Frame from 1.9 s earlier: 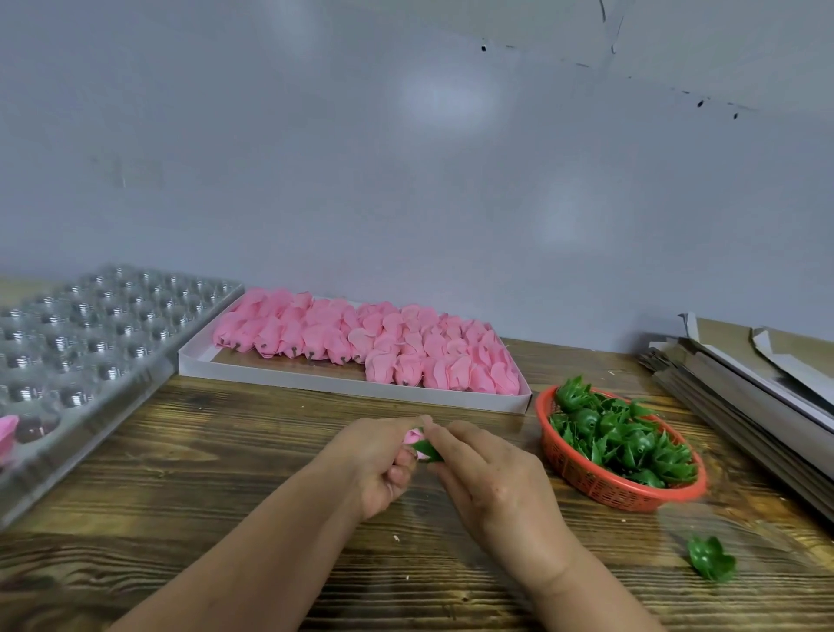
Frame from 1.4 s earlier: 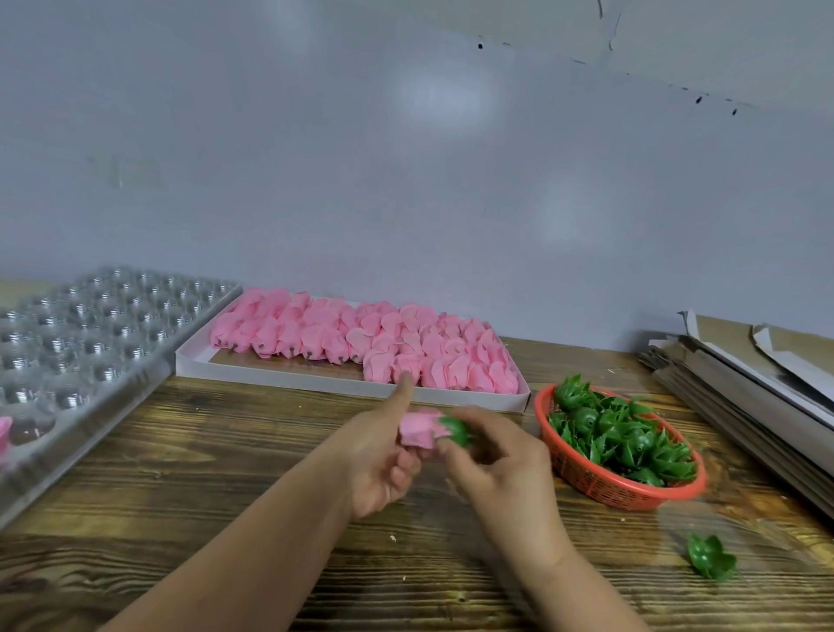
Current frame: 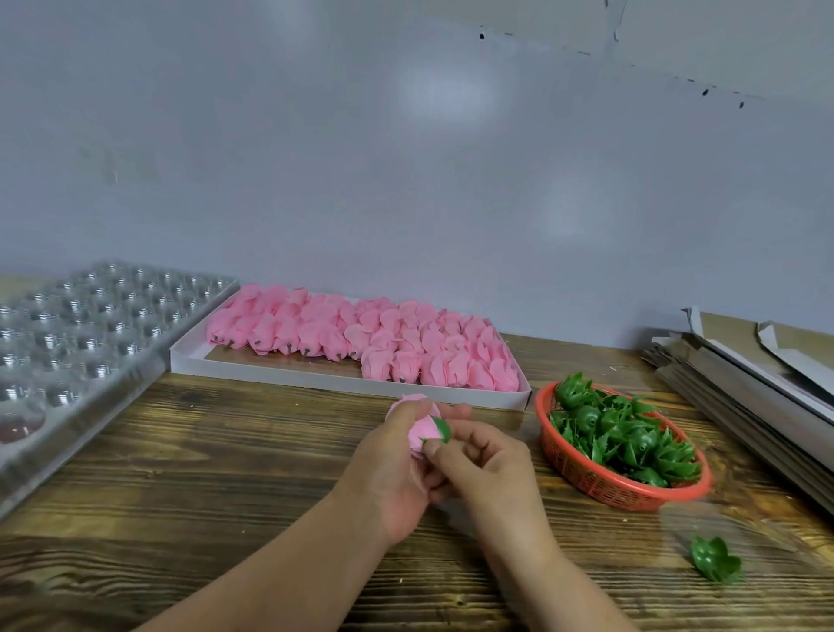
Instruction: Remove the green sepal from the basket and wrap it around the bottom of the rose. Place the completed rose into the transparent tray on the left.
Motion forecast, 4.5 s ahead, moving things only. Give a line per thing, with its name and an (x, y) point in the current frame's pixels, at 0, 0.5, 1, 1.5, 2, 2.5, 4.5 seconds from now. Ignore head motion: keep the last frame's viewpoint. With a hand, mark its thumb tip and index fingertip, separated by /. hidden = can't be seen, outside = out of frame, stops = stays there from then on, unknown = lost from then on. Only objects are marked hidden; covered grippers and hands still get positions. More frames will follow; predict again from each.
green plastic sepal: (442, 429) (442, 443) (440, 446) (433, 445) (430, 454) (432, 446) hidden
left hand: (434, 399)/(473, 415) (444, 403)/(451, 416) (428, 381)/(441, 416) (452, 403)/(474, 415) (461, 407)/(474, 431) (434, 385)/(458, 407) unknown
right hand: (421, 449)/(416, 430) (415, 454)/(419, 437) (416, 460)/(421, 450) (414, 464)/(425, 442) (423, 454)/(425, 464) (413, 459)/(418, 434) unknown

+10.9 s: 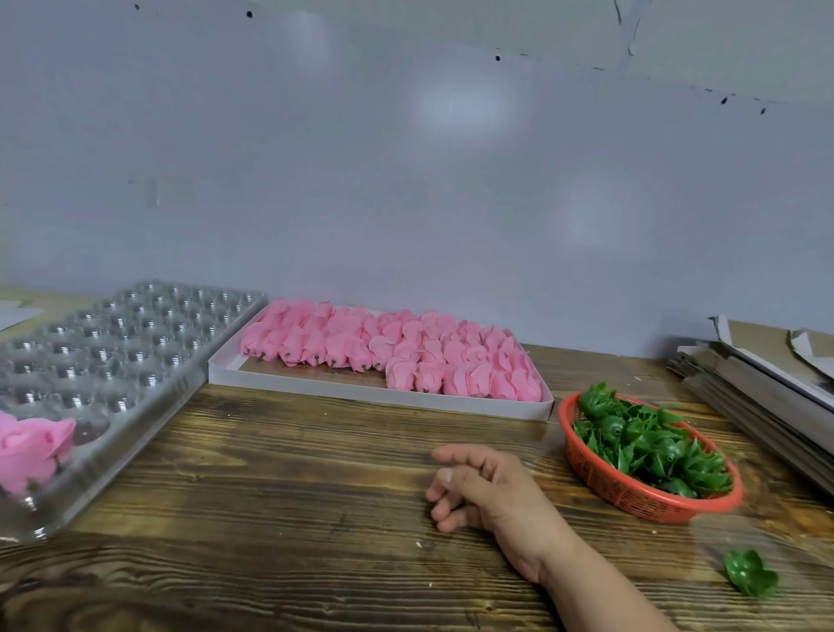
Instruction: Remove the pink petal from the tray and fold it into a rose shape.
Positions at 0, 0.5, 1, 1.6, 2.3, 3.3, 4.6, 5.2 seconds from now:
pink rose head: (400, 374) (400, 374) (406, 368) (409, 369) (426, 373) (444, 435) (457, 428) (446, 434)

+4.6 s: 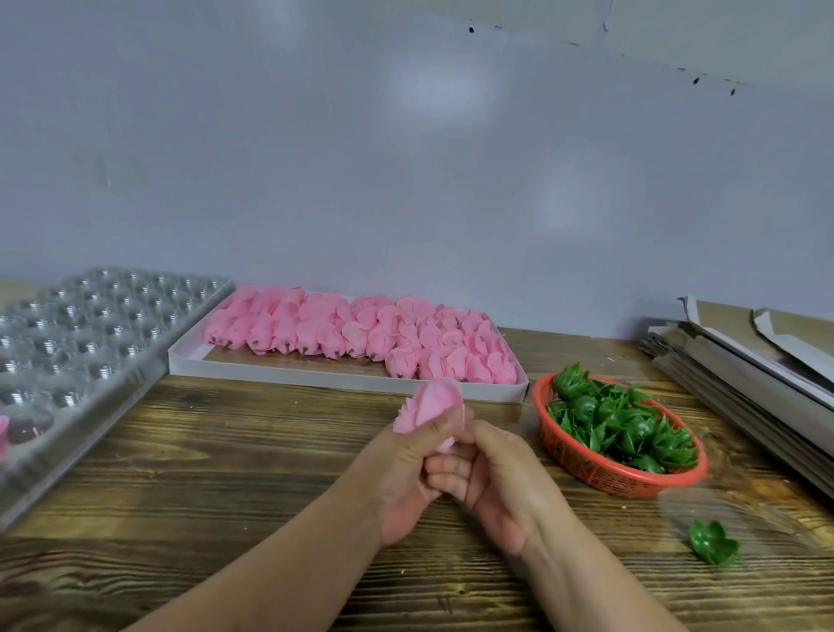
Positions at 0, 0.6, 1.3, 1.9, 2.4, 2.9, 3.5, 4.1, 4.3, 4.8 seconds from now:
pink rose head: (431, 413) (420, 420) (411, 418) (415, 420) (417, 416) (420, 435) (411, 440) (407, 448) (413, 454) (410, 437)
left hand: (467, 417)/(477, 420) (442, 395)/(455, 401) (426, 390)/(452, 408) (429, 389)/(468, 407) (461, 410)/(469, 422) (466, 424)/(478, 427) (408, 403)/(435, 421) (414, 412)/(450, 427) (425, 413)/(459, 432) (436, 403)/(452, 417)
right hand: (441, 432)/(429, 438) (417, 445)/(430, 442) (425, 445)/(442, 422) (414, 453)/(425, 406) (422, 448)/(420, 450) (426, 450)/(432, 461) (423, 454)/(424, 456) (413, 464)/(408, 445) (405, 472)/(402, 439) (411, 453)/(413, 450)

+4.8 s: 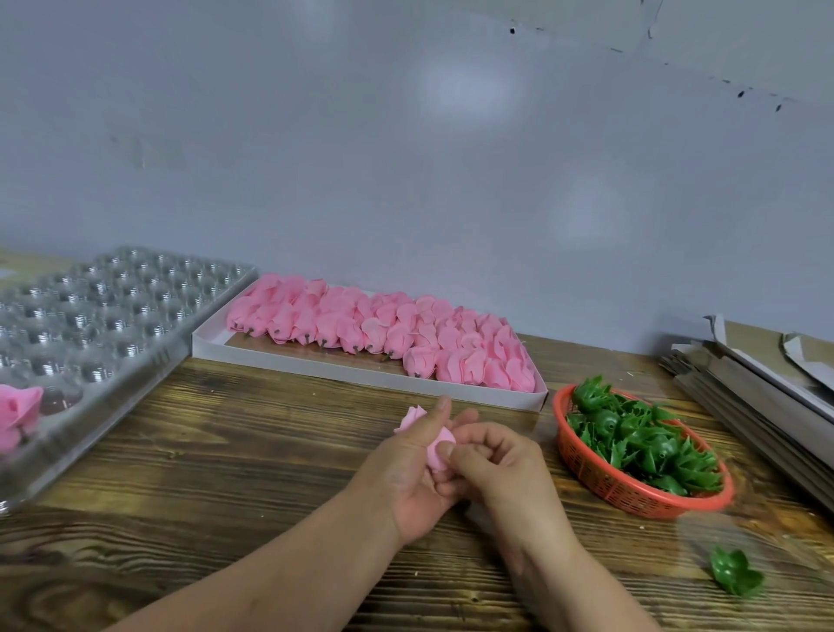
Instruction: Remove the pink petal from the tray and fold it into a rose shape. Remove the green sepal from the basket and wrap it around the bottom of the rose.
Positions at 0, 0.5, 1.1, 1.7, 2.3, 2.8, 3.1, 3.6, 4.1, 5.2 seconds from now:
left hand: (458, 405)/(474, 421) (462, 403)/(475, 417) (471, 406)/(498, 426) (449, 392)/(449, 421) (459, 399)/(485, 426) (481, 409)/(495, 422) (490, 421)/(514, 437) (456, 402)/(460, 431) (450, 402)/(455, 438) (453, 405)/(455, 440)
right hand: (430, 454)/(433, 451) (430, 464)/(435, 460) (422, 463)/(436, 470) (425, 462)/(441, 463) (421, 462)/(434, 474) (426, 456)/(444, 476) (434, 454)/(437, 476) (447, 473)/(460, 489) (564, 404)/(565, 413) (666, 407)/(658, 413)

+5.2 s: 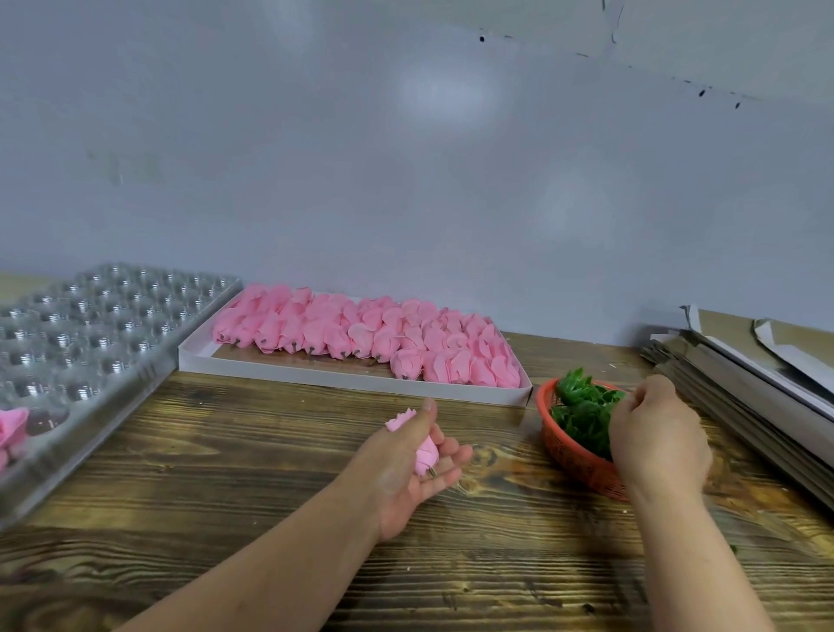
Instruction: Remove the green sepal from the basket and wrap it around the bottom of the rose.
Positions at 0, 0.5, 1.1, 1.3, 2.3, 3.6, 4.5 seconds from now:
pink rose head: (417, 440) (408, 426) (419, 425) (425, 427) (416, 425) (412, 424) (415, 432)
green plastic sepal: hidden (500, 431) (442, 459) (441, 463) (436, 433) (432, 429) (427, 431)
left hand: (438, 404)/(442, 438) (416, 384)/(430, 419) (419, 383)/(457, 402) (431, 386)/(464, 402) (430, 390)/(449, 393) (394, 386)/(438, 385) (404, 394)/(449, 399)
right hand: (641, 395)/(635, 401) (506, 409)/(508, 419) (462, 429)/(462, 444) (456, 433)/(455, 448) (433, 438)/(431, 429) (434, 441)/(434, 425) (431, 445)/(422, 426)

